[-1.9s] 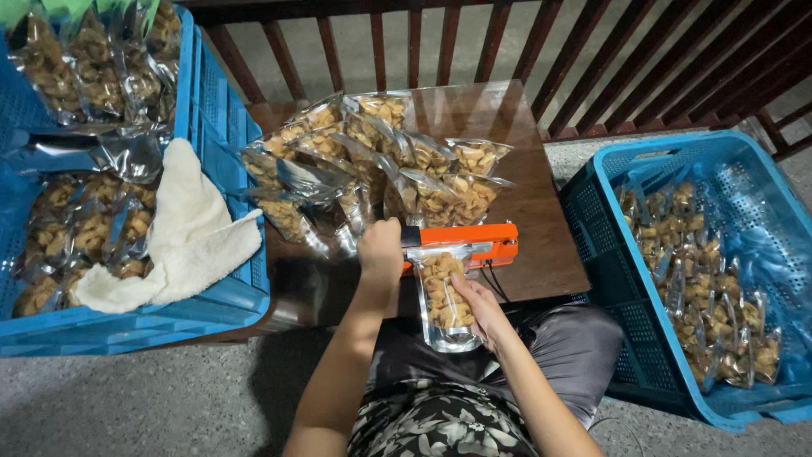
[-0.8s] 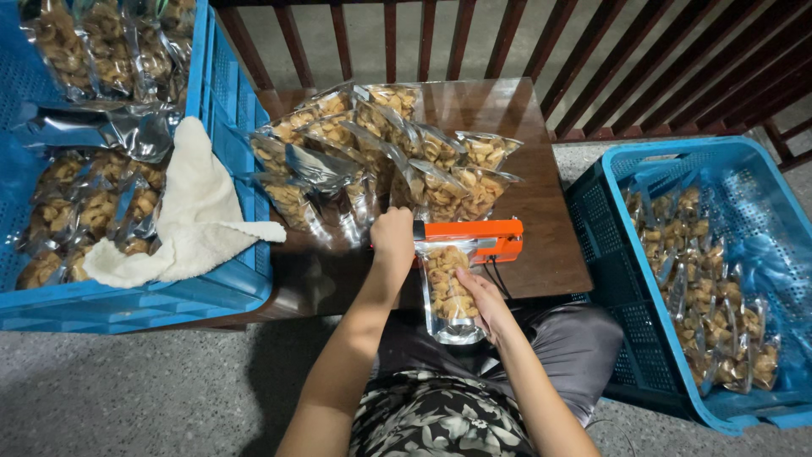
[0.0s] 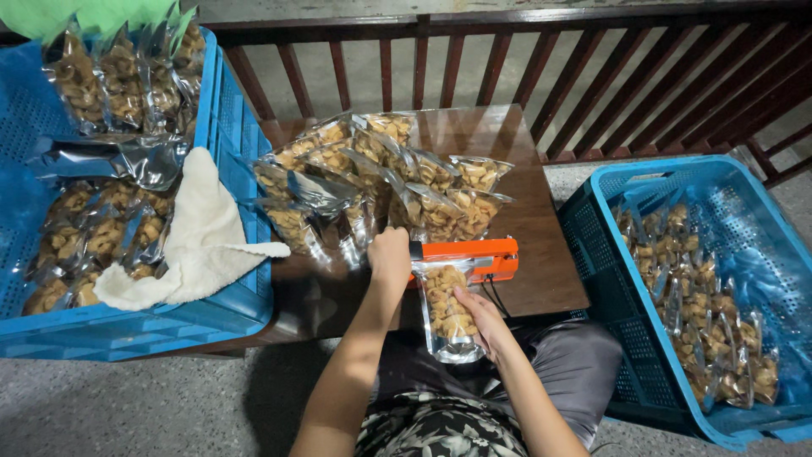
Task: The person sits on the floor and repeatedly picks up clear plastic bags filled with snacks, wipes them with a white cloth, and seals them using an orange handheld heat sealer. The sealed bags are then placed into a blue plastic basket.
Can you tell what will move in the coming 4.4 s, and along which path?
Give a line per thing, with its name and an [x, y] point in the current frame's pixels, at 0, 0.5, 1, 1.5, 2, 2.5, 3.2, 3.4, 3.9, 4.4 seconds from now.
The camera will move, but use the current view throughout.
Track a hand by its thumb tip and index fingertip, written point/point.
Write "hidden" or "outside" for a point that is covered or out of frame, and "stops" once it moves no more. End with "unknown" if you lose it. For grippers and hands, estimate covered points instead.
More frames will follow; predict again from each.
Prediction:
clear snack bag: [450, 307] [451, 308] [453, 308] [461, 319] [525, 345] [760, 357] [736, 389] [721, 379] [657, 360] [673, 366]
left hand: [397, 247]/[400, 243] [390, 245]/[395, 241] [393, 255]/[396, 244] [408, 262]/[406, 243] [493, 282]/[499, 275] [763, 332]/[781, 326] [735, 364]/[739, 375] [715, 357]/[724, 367] [668, 347]/[648, 347] [692, 317]/[691, 322]
right hand: [458, 288]/[447, 297] [458, 290]/[448, 297] [461, 291]/[449, 295] [476, 305]/[459, 305] [543, 345]/[533, 327] [773, 382]/[799, 332] [780, 399]/[797, 394] [756, 388]/[765, 387] [666, 367]/[665, 370] [671, 371]/[664, 367]

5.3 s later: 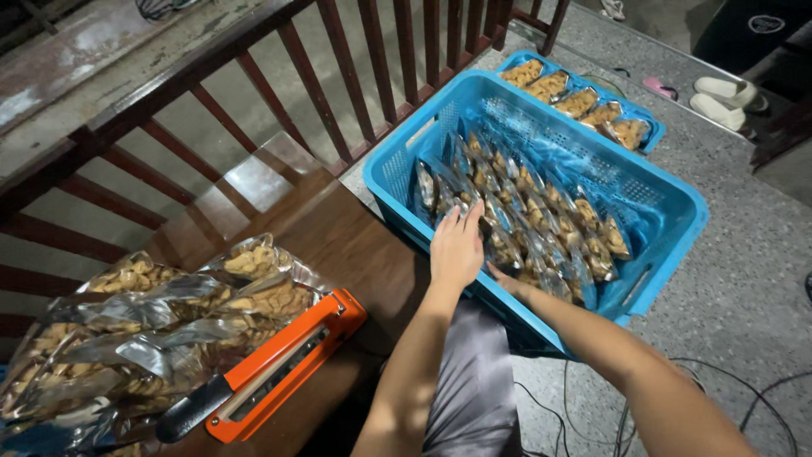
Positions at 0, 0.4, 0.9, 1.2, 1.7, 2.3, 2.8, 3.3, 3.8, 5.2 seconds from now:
orange heat sealer: [279, 364] [279, 364] [279, 364] [279, 364] [279, 364] [279, 364] [279, 364] [279, 364] [276, 364] [297, 355]
clear snack bag: [270, 305] [270, 305] [270, 305] [270, 305] [270, 305] [270, 305] [259, 295] [263, 288] [337, 414] [329, 404]
left hand: [476, 237]/[479, 201] [476, 232]/[475, 191] [477, 224]/[475, 184] [476, 219]/[475, 179] [478, 218]/[476, 178] [384, 256]/[386, 243] [202, 337]/[190, 319] [112, 371]/[101, 356] [166, 451]/[156, 441] [188, 419]/[196, 413]
right hand: [469, 285]/[468, 251] [469, 237]/[462, 226] [477, 227]/[475, 196] [464, 212]/[449, 191] [443, 229]/[434, 223] [460, 221]/[457, 220] [242, 316]/[227, 296] [246, 353]/[229, 300] outside/[285, 445] [274, 435]/[287, 422]

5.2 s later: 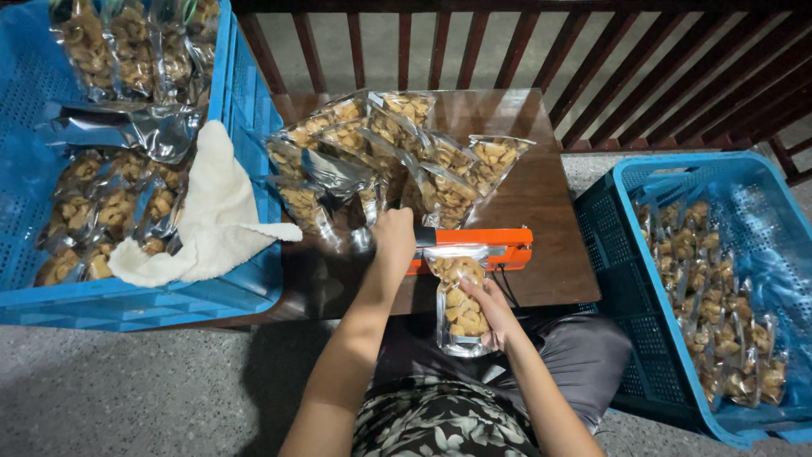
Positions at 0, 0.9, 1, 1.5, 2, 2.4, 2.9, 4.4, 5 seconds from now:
clear snack bag: [462, 300] [467, 300] [467, 301] [467, 302] [465, 300] [468, 300] [508, 330] [643, 229] [635, 237]
left hand: [400, 225]/[405, 226] [400, 225]/[405, 223] [400, 224]/[405, 222] [404, 225]/[407, 225] [402, 224]/[405, 224] [413, 228]/[410, 214] [487, 259]/[489, 242] [704, 198]/[676, 202] [686, 203]/[686, 195]
right hand: [465, 281]/[464, 282] [467, 281]/[466, 283] [467, 281]/[465, 283] [466, 282]/[464, 284] [466, 282]/[463, 283] [474, 285]/[467, 283] [532, 320]/[526, 310] [652, 224]/[666, 206] [618, 230]/[616, 211]

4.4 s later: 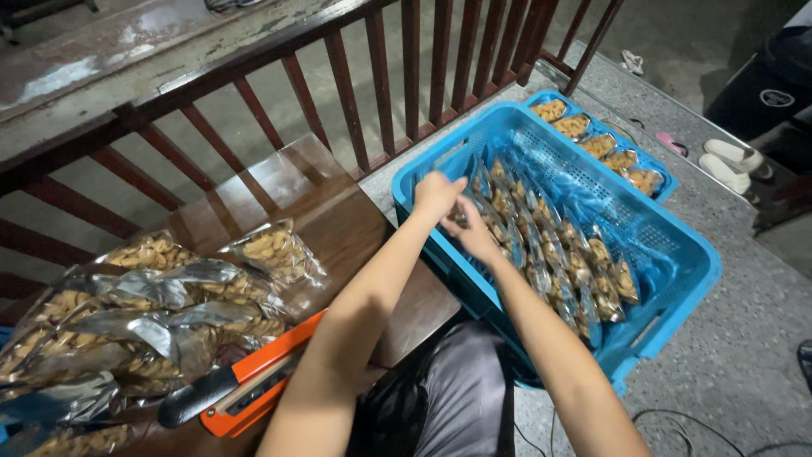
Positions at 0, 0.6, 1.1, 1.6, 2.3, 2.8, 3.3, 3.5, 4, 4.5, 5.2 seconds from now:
orange heat sealer: [264, 378] [264, 378] [264, 378] [264, 378] [277, 364] [289, 351] [288, 355] [288, 354] [295, 343] [288, 354] [290, 353]
clear snack bag: [273, 251] [273, 251] [271, 254] [304, 327] [313, 410] [313, 408] [314, 413] [311, 410] [311, 404] [307, 411] [308, 412]
left hand: [464, 180]/[449, 194] [457, 190]/[455, 181] [240, 233]/[244, 229] [191, 341]/[192, 322] [184, 400]/[178, 405] [191, 393]/[196, 388] [186, 393]/[193, 385] [182, 389]/[187, 382] [198, 392]/[197, 386] [195, 401]/[184, 395] [202, 387]/[175, 353]
right hand: [444, 222]/[445, 200] [429, 237]/[422, 217] [405, 233]/[401, 218] [273, 396]/[293, 309] [280, 437]/[299, 396] [276, 437]/[295, 391] [276, 439]/[296, 393] [275, 439]/[295, 394] [277, 430]/[285, 413] [268, 438]/[280, 419] [269, 442]/[278, 422]

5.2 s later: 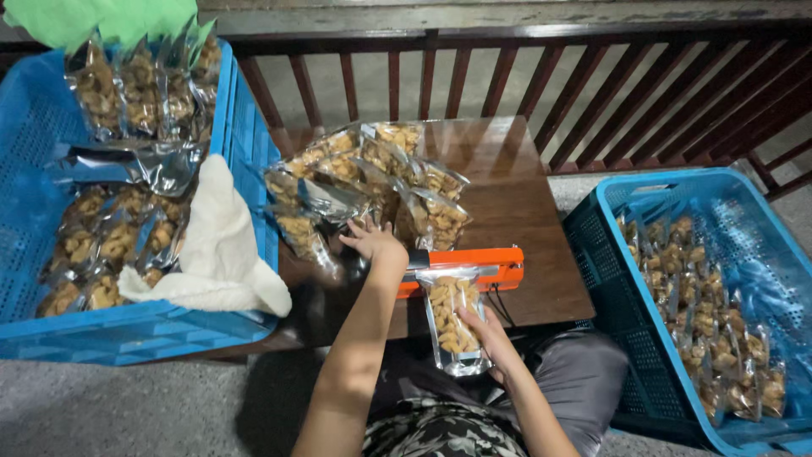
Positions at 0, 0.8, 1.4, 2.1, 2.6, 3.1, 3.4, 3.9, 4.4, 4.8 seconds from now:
clear snack bag: [455, 319] [456, 317] [459, 324] [491, 350] [553, 335] [760, 264] [688, 265] [629, 250] hidden hidden
clear snack bag: [440, 218] [440, 218] [440, 218] [440, 218] [440, 218] [440, 218] [440, 218] [447, 216] [448, 217] [530, 243]
left hand: [396, 253]/[386, 220] [393, 249]/[378, 237] [398, 254]/[382, 258] [441, 290]/[441, 270] [526, 279]/[535, 275] outside [721, 255]/[754, 244] [478, 198]/[492, 181] [461, 191]/[462, 188] [516, 201]/[520, 193]
right hand: [463, 310]/[459, 305] [465, 310]/[460, 302] [468, 321]/[464, 309] [509, 353]/[499, 332] [573, 359]/[580, 318] [764, 265]/[797, 260] [657, 268]/[659, 260] [622, 240]/[614, 245] [537, 233]/[535, 219] [508, 276]/[566, 220]

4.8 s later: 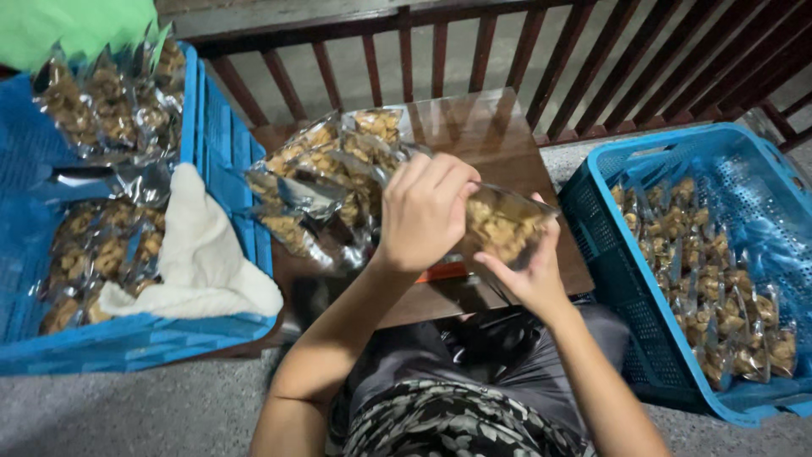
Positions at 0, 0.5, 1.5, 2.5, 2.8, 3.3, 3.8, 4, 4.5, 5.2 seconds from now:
orange heat sealer: [439, 268] [453, 257] [450, 255] [448, 254] [448, 255] [448, 255] [448, 254] [447, 255] [447, 253] [438, 256]
clear snack bag: [504, 225] [454, 316] [449, 306] [450, 305] [450, 306] [450, 306] [448, 306] [448, 306] [448, 304] [471, 318]
left hand: [467, 190]/[470, 182] [395, 248]/[399, 242] [383, 247]/[387, 239] [383, 243]/[387, 238] [384, 243]/[388, 237] [387, 242]/[389, 237] [386, 244]/[390, 239] [386, 247]/[390, 240] [385, 247]/[388, 240] [423, 278]/[421, 257]
right hand: [477, 262]/[529, 202] [448, 303]/[444, 293] [439, 289]/[440, 277] [439, 288]/[437, 278] [440, 288]/[439, 278] [440, 289]/[440, 279] [439, 290]/[446, 277] [439, 290]/[443, 277] [440, 291]/[447, 275] [474, 315]/[478, 293]

